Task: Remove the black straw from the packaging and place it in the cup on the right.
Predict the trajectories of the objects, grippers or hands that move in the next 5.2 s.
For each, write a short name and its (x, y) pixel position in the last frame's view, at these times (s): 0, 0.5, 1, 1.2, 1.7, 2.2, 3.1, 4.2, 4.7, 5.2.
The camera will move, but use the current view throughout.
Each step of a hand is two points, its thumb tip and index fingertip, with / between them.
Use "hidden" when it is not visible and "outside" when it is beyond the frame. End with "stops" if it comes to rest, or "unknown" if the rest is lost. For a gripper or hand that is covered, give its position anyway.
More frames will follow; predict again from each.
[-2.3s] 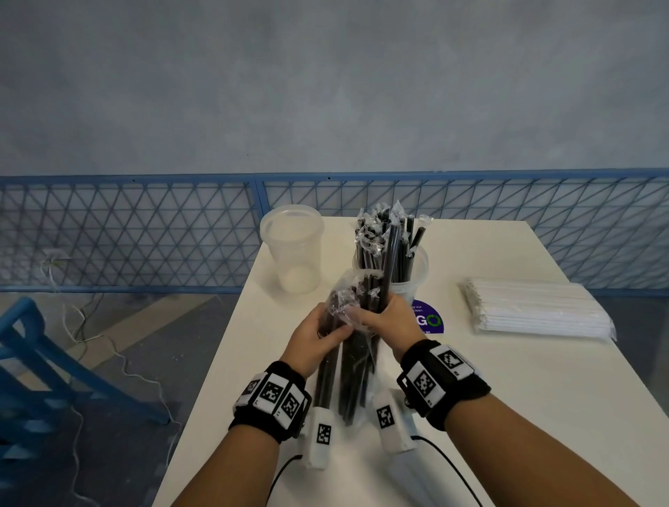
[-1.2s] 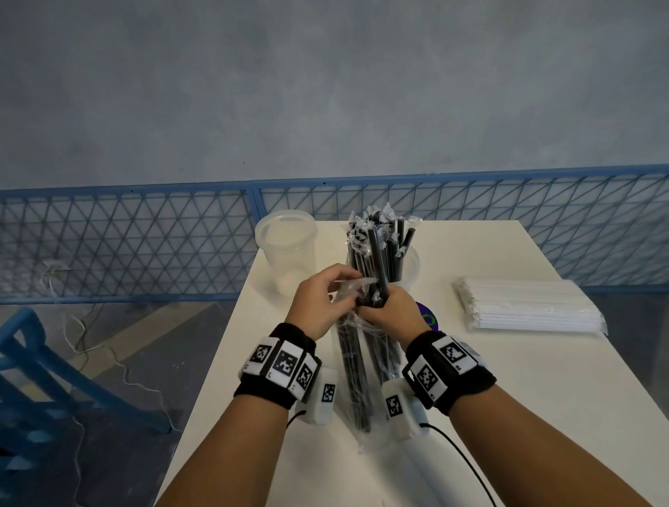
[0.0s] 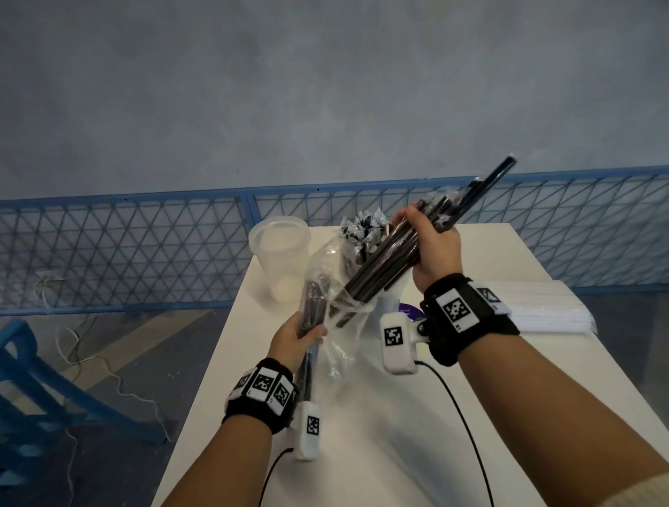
bunch of wrapped black straws: (406, 246) (428, 209) (392, 202) (378, 247) (371, 249) hidden hidden hidden hidden hidden
smaller bunch of wrapped black straws: (310, 335) (294, 336) (309, 323) (314, 322) (308, 322) (324, 328) (371, 313) (409, 226) (384, 253) hidden
clear plastic packaging bag: (332, 314) (304, 315) (318, 298) (322, 297) (317, 298) (334, 311) (350, 332) (341, 341) (343, 348) (348, 357)
left hand: (321, 328)/(323, 319) (297, 322)/(298, 315) (312, 310)/(313, 299) (317, 309)/(318, 298) (312, 309)/(313, 295) (328, 316)/(332, 302) (333, 304)/(341, 300) (289, 312)/(298, 326) (289, 317)/(299, 331) (289, 330)/(299, 344)
right hand: (403, 211)/(404, 213) (422, 171)/(430, 171) (369, 178)/(379, 167) (353, 236)/(362, 229) (357, 229)/(394, 200) (315, 305)/(320, 283) (351, 270)/(349, 261) (438, 176)/(432, 179) (370, 238)/(379, 223) (397, 291)/(411, 269)

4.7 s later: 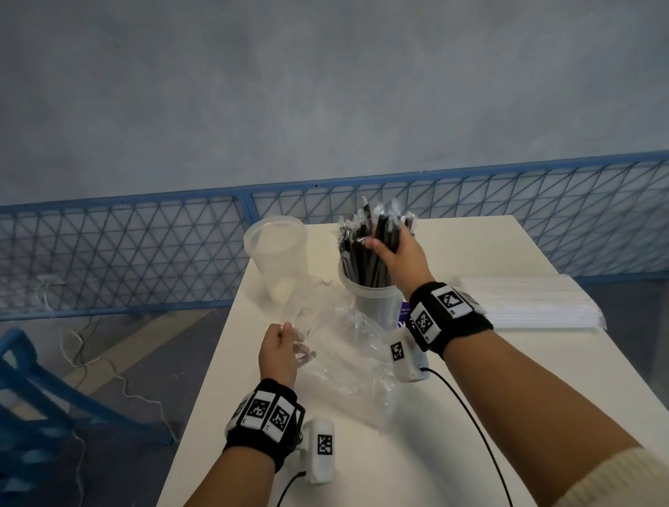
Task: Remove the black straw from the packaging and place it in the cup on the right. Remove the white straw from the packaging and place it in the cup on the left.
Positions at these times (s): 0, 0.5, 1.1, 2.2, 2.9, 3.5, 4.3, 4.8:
clear plastic packaging bag: (343, 352) (349, 363) (384, 364) (376, 390) (377, 408) (388, 412) (365, 423) (365, 423)
left hand: (287, 322)/(297, 337) (287, 336)/(298, 350) (323, 359)/(317, 323) (362, 347)/(348, 356) (311, 369)/(299, 363) (376, 454)/(364, 396) (370, 289)/(349, 241) (393, 290)/(370, 249)
right hand: (367, 239)/(376, 223) (397, 294)/(410, 271) (430, 351)/(430, 359) (382, 406)/(390, 367) (416, 453)/(411, 371) (445, 464)/(438, 374) (372, 282)/(408, 228) (374, 273)/(403, 244)

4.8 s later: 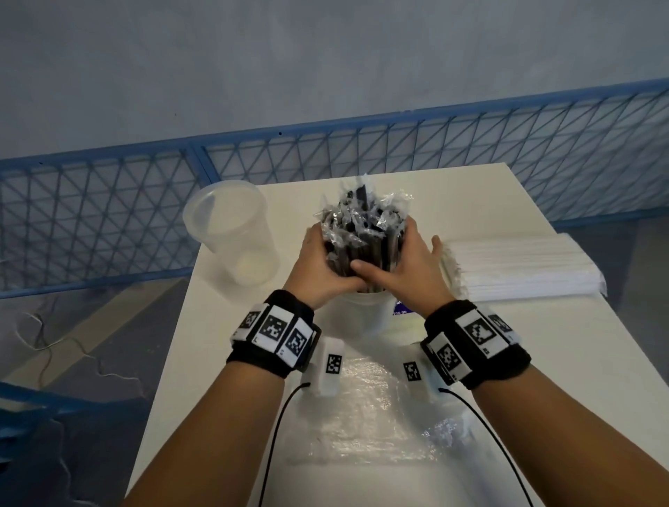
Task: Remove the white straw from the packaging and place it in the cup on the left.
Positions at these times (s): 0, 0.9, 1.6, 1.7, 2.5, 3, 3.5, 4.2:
clear plastic cup: (234, 231) (234, 231) (234, 231) (234, 231) hidden hidden (244, 303) (244, 303)
left hand: (375, 280)/(344, 225) (368, 217)/(353, 172) unknown
right hand: (350, 261)/(386, 216) (371, 209)/(377, 165) unknown

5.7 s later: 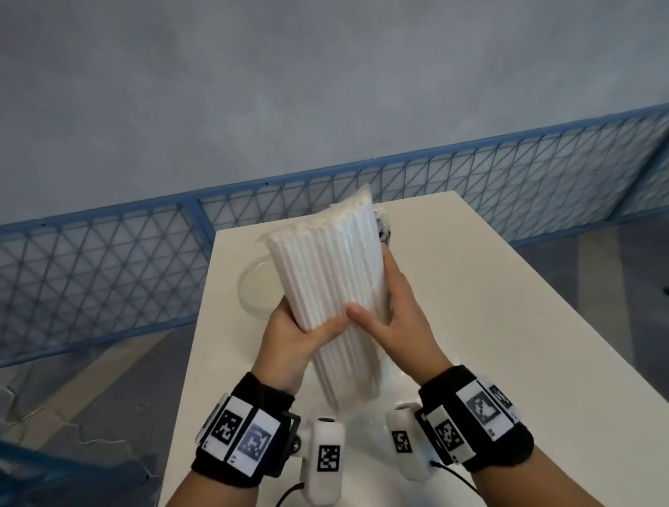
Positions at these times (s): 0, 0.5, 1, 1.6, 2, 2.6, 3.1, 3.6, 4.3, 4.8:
plastic pack of white straws: (334, 296) (274, 285) (296, 305) (234, 372) (230, 372) (237, 374) (232, 370) (235, 371) (240, 363) (232, 372)
left hand: (351, 322)/(330, 286) (268, 325)/(261, 285) (236, 355)/(164, 320) (230, 378)/(201, 352) (228, 374)/(195, 352) (230, 392)/(199, 363) (232, 404)/(209, 356) (239, 393)/(223, 352) (225, 389)/(224, 358) (205, 353)/(215, 335)
right hand: (347, 305)/(376, 242) (351, 330)/(349, 309) (354, 270)/(353, 249) (266, 316)/(278, 308) (255, 323)/(252, 333) (238, 275)/(239, 260) (215, 356)/(196, 320) (197, 357)/(208, 330) (216, 309)/(221, 280) (202, 304)/(210, 282)

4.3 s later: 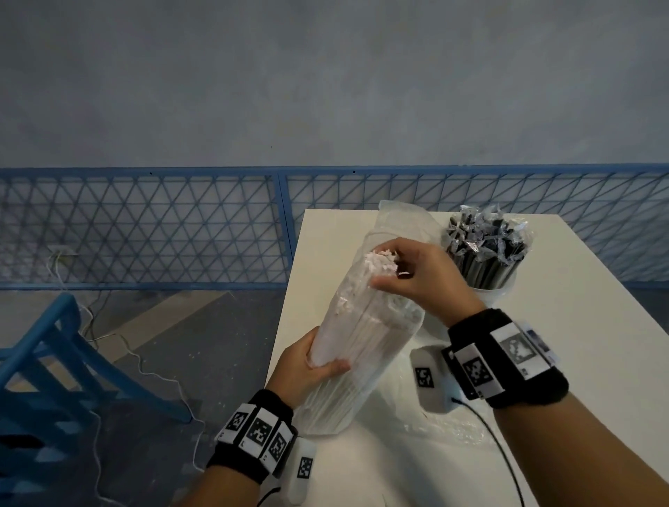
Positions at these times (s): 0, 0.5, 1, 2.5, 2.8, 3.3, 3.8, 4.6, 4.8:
plastic pack of white straws: (355, 343) (354, 350) (358, 350) (355, 363) (354, 363) (357, 368) (355, 371) (353, 377) (348, 377)
bunch of wrapped white straws: (368, 298) (362, 298) (378, 279) (401, 234) (399, 235) (401, 235) (411, 232) (416, 215) (438, 217)
left hand: (358, 365)/(344, 334) (358, 327)/(352, 311) (355, 324)/(358, 312) (339, 306)/(348, 303) (351, 299)/(352, 297) (354, 296)/(355, 289) (352, 293)/(353, 288) (348, 293)/(352, 291) (336, 290)/(340, 290)
right hand: (364, 287)/(369, 259) (348, 279)/(355, 260) (374, 246)/(378, 233) (356, 277)/(370, 255) (360, 267)/(366, 248) (364, 259)/(368, 248) (362, 265)/(368, 252) (370, 241)/(374, 230) (399, 222)/(406, 222)

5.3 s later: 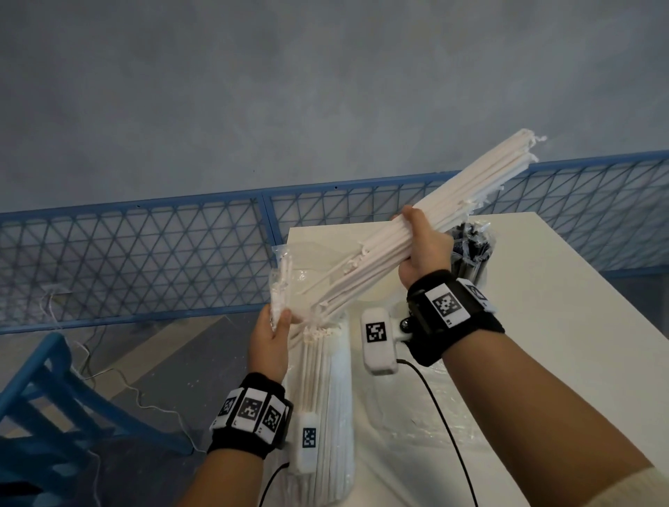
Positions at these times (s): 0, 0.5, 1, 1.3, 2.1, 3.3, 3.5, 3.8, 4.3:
plastic pack of white straws: (319, 389) (316, 380) (317, 371) (320, 365) (320, 367) (317, 358) (320, 355) stops
bunch of wrapped white straws: (420, 225) (473, 190) (497, 151) (467, 172) (393, 262) stops
left hand: (285, 309)/(294, 315) (270, 304)/(276, 299) (276, 300)/(285, 297) (284, 295)/(294, 294) (284, 299)/(294, 294) (331, 349)/(305, 312) (335, 350)/(310, 310) (338, 344)/(315, 307) (331, 342)/(307, 307)
right hand: (398, 209)/(401, 215) (444, 175)/(447, 180) (460, 145)/(482, 148) (429, 174)/(451, 170) (342, 255)/(348, 242) (330, 332)/(338, 294) (329, 338)/(339, 286) (329, 332)/(327, 286) (332, 332)/(330, 295)

